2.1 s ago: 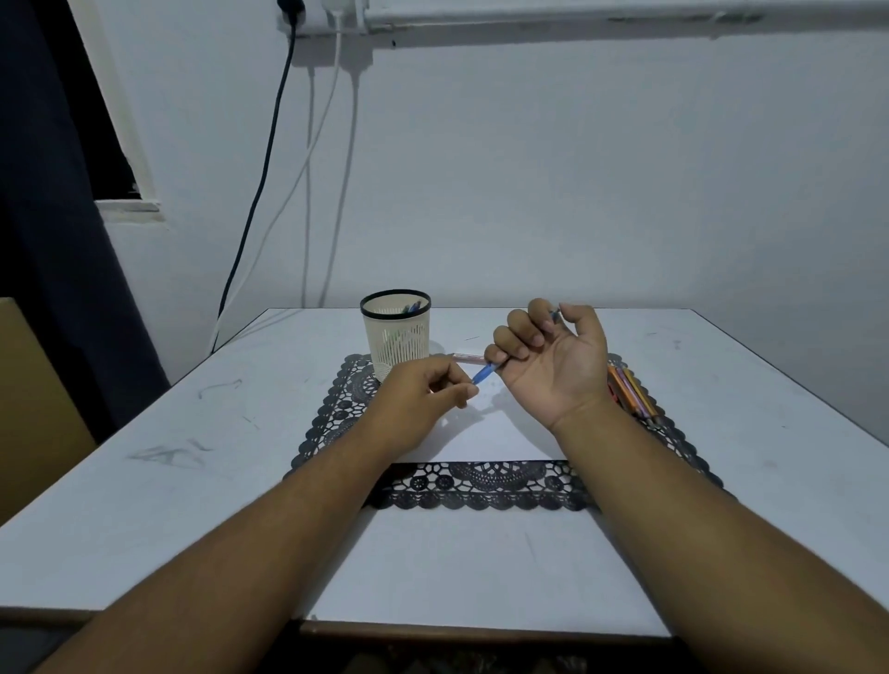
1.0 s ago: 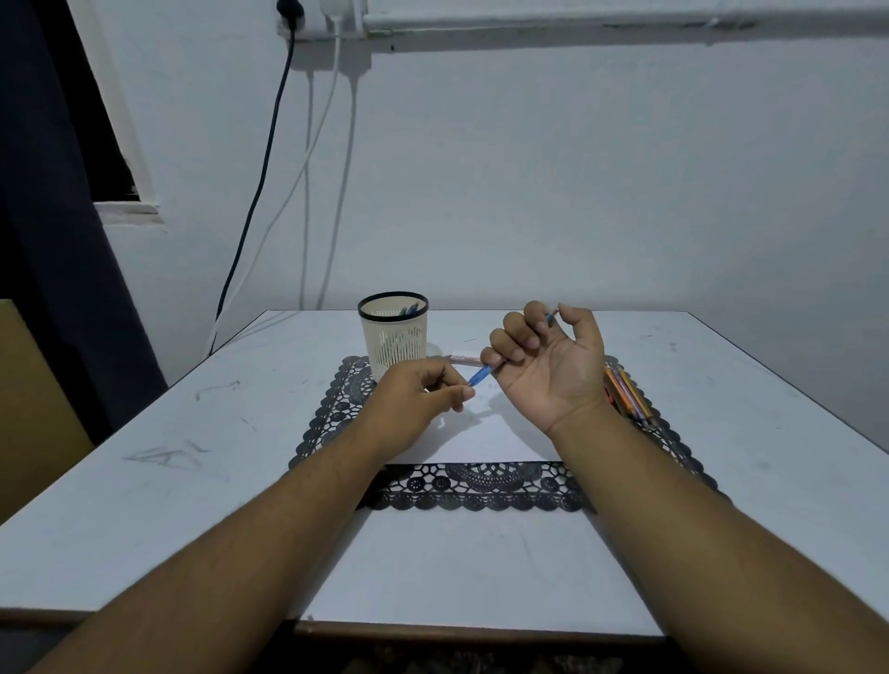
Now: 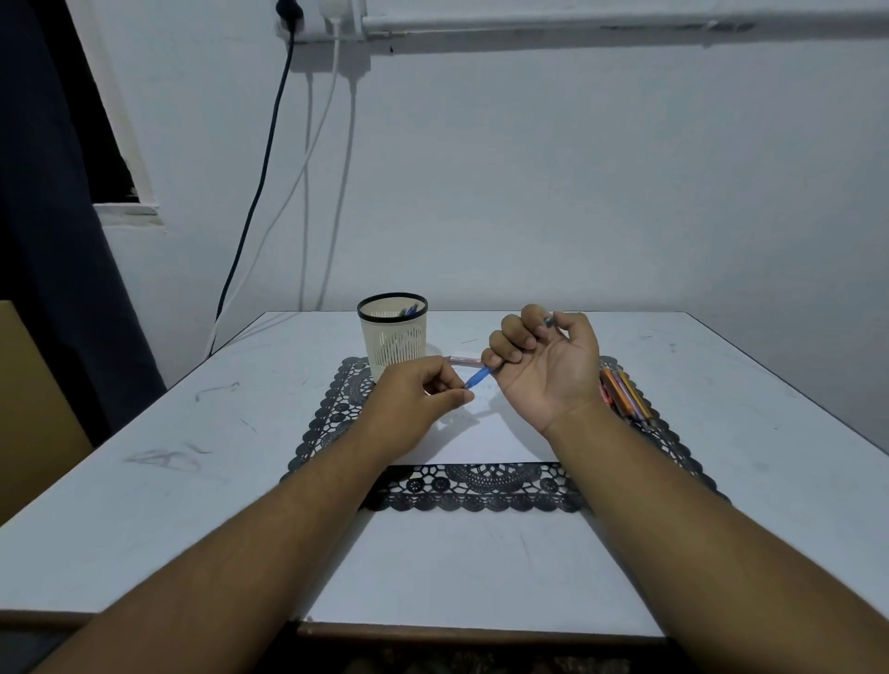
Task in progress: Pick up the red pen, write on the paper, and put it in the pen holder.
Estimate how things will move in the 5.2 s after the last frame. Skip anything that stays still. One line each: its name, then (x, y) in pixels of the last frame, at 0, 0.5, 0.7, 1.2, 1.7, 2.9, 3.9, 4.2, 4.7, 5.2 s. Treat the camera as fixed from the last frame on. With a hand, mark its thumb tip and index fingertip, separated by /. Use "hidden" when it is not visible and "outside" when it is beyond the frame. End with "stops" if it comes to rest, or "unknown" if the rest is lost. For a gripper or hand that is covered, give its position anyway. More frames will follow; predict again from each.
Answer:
right hand: (543, 317)/(543, 338) (548, 316)/(548, 338) (554, 312)/(548, 338) (551, 318)/(552, 339) (552, 315)/(554, 339) (547, 318)/(546, 338) (544, 305)/(528, 323) (542, 314)/(539, 336) stops

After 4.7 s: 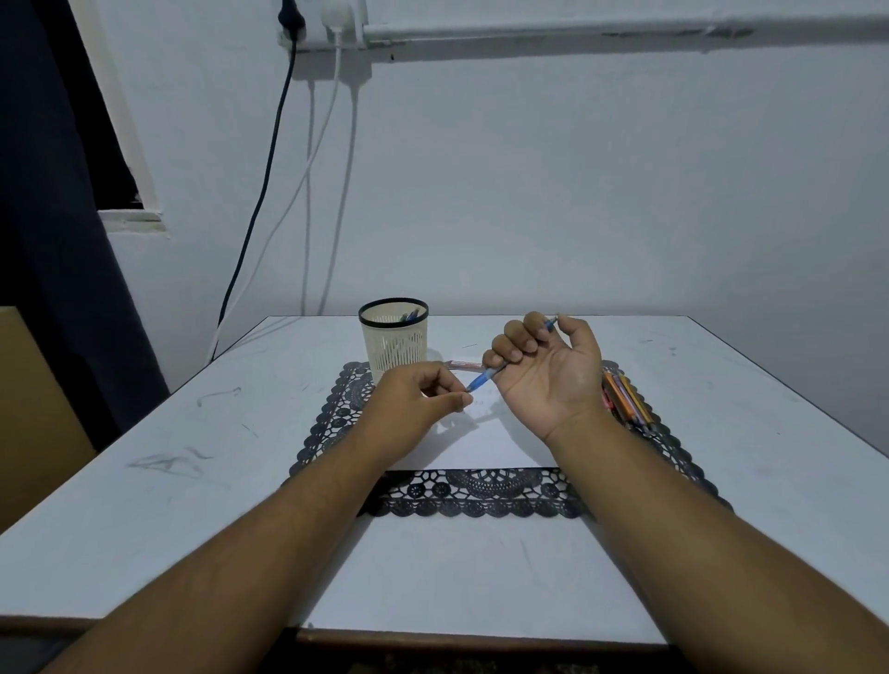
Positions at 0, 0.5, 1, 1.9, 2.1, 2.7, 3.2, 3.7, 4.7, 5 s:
left hand: (468, 398)/(463, 400) (468, 401)/(470, 403) (474, 413)/(473, 419) (471, 403)/(467, 407) (468, 398)/(465, 405) (469, 401)/(466, 407) (463, 401)/(460, 406) (468, 401)/(466, 407) stops
right hand: (546, 319)/(544, 342) (545, 316)/(544, 341) (532, 319)/(535, 343) (540, 313)/(527, 330) (548, 318)/(536, 337) (543, 319)/(544, 341) (535, 313)/(519, 335) (541, 314)/(529, 341) stops

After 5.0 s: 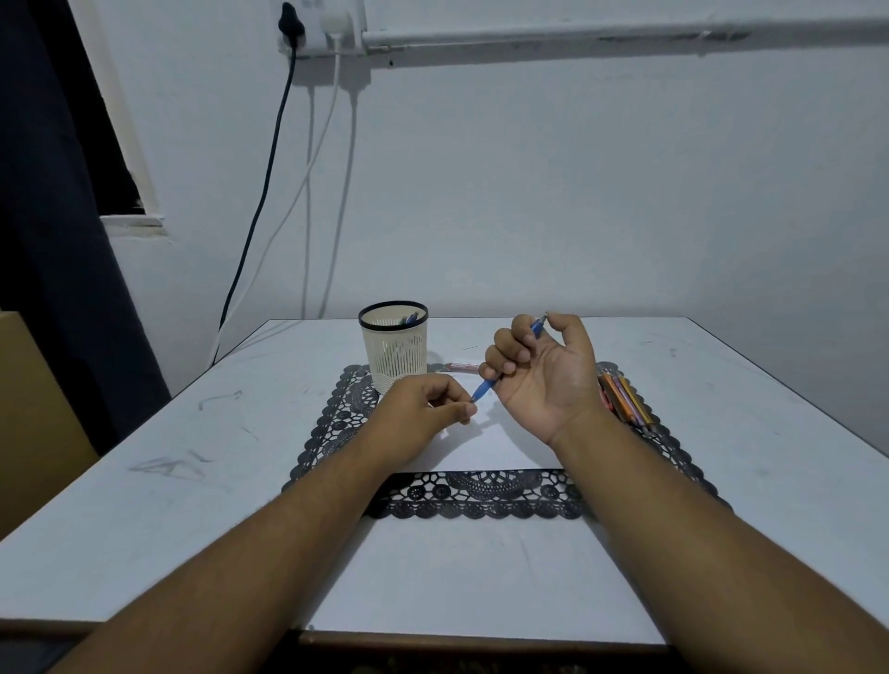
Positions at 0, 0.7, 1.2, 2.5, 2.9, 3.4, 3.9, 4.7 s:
blue click pen: (508, 360) (508, 365) (508, 363) (508, 364) (514, 358) (521, 357) (514, 350) (572, 353)
left hand: (472, 408)/(471, 411) (472, 413)/(464, 415) (473, 414)/(465, 417) (472, 413)/(464, 418) (472, 406)/(469, 409) (467, 395)/(469, 403) (457, 378)/(456, 390) (397, 398)/(381, 419)
right hand: (542, 318)/(533, 347) (534, 330)/(538, 348) (535, 325)/(537, 347) (535, 329)/(539, 349) (556, 317)/(541, 337) (561, 322)/(552, 340) (519, 316)/(503, 340) (527, 372)/(523, 370)

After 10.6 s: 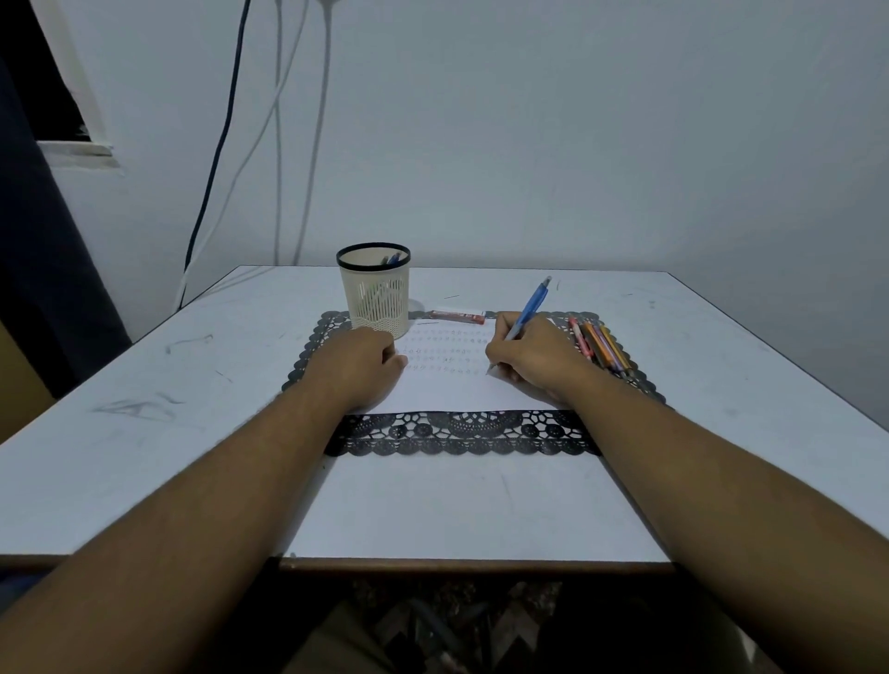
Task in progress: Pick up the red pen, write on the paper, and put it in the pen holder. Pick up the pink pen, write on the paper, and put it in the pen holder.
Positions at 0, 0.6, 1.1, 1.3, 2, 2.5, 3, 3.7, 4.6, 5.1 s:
blue click pen: (520, 324) (515, 324) (556, 311) (553, 314) (525, 314) (514, 309) (516, 272) (391, 241) (392, 262) (392, 262)
left hand: (400, 351)/(382, 368) (400, 352)/(381, 368) (400, 349)/(382, 368) (392, 323)/(376, 351) (409, 303)/(319, 267) (400, 317)/(338, 275) (404, 321)/(345, 282) (403, 325)/(344, 280) (390, 306)/(319, 255) (447, 353)/(450, 343)
right hand: (490, 358)/(501, 353) (488, 359)/(499, 355) (519, 325)/(522, 325) (519, 317)/(519, 320) (531, 306)/(520, 309) (520, 302)/(507, 306) (521, 270)/(539, 242) (408, 202)/(397, 202) (447, 263)/(440, 251) (465, 345)/(458, 338)

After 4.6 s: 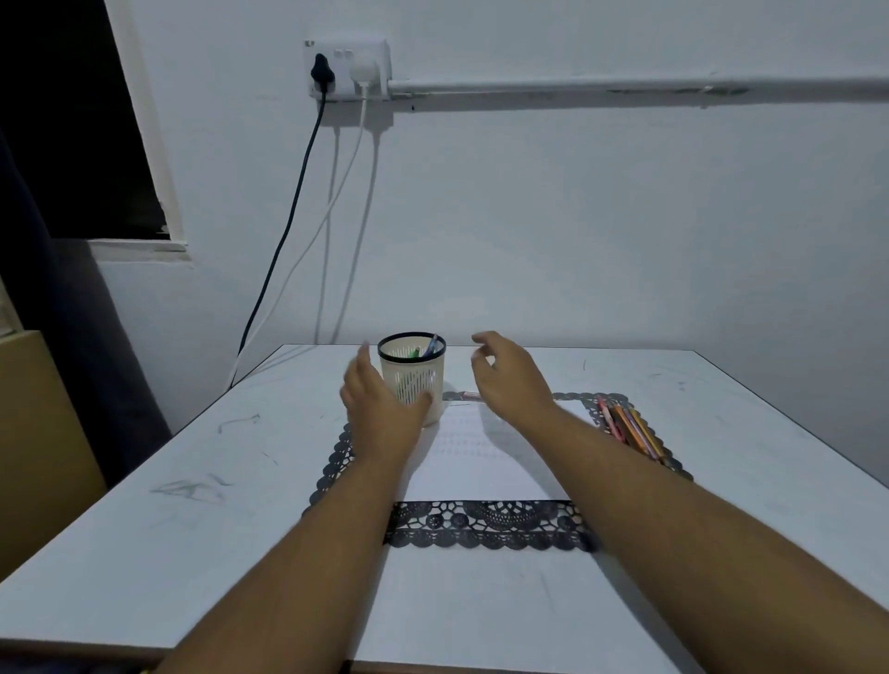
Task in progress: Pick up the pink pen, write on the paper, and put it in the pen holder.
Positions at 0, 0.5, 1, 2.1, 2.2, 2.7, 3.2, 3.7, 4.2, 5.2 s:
pinkish-red pen: (610, 421) (610, 421) (610, 421) (603, 422) (602, 422) (596, 398) (503, 427) (499, 418) (499, 416) (503, 438)
left hand: (428, 393)/(366, 346) (483, 439)/(485, 428) (482, 447)/(476, 443) (484, 445)/(483, 428) (484, 445)/(483, 429) (486, 446)/(485, 433) (492, 431)/(493, 402) (476, 420)/(476, 420) (483, 418)/(483, 414) (471, 435)/(475, 438)
right hand: (482, 353)/(475, 341) (501, 432)/(493, 423) (521, 428)/(508, 417) (615, 423)/(626, 424) (612, 420)/(625, 422) (595, 389)/(616, 422) (503, 423)/(509, 430) (509, 414)/(504, 415) (507, 413)/(503, 416) (508, 432)/(507, 439)

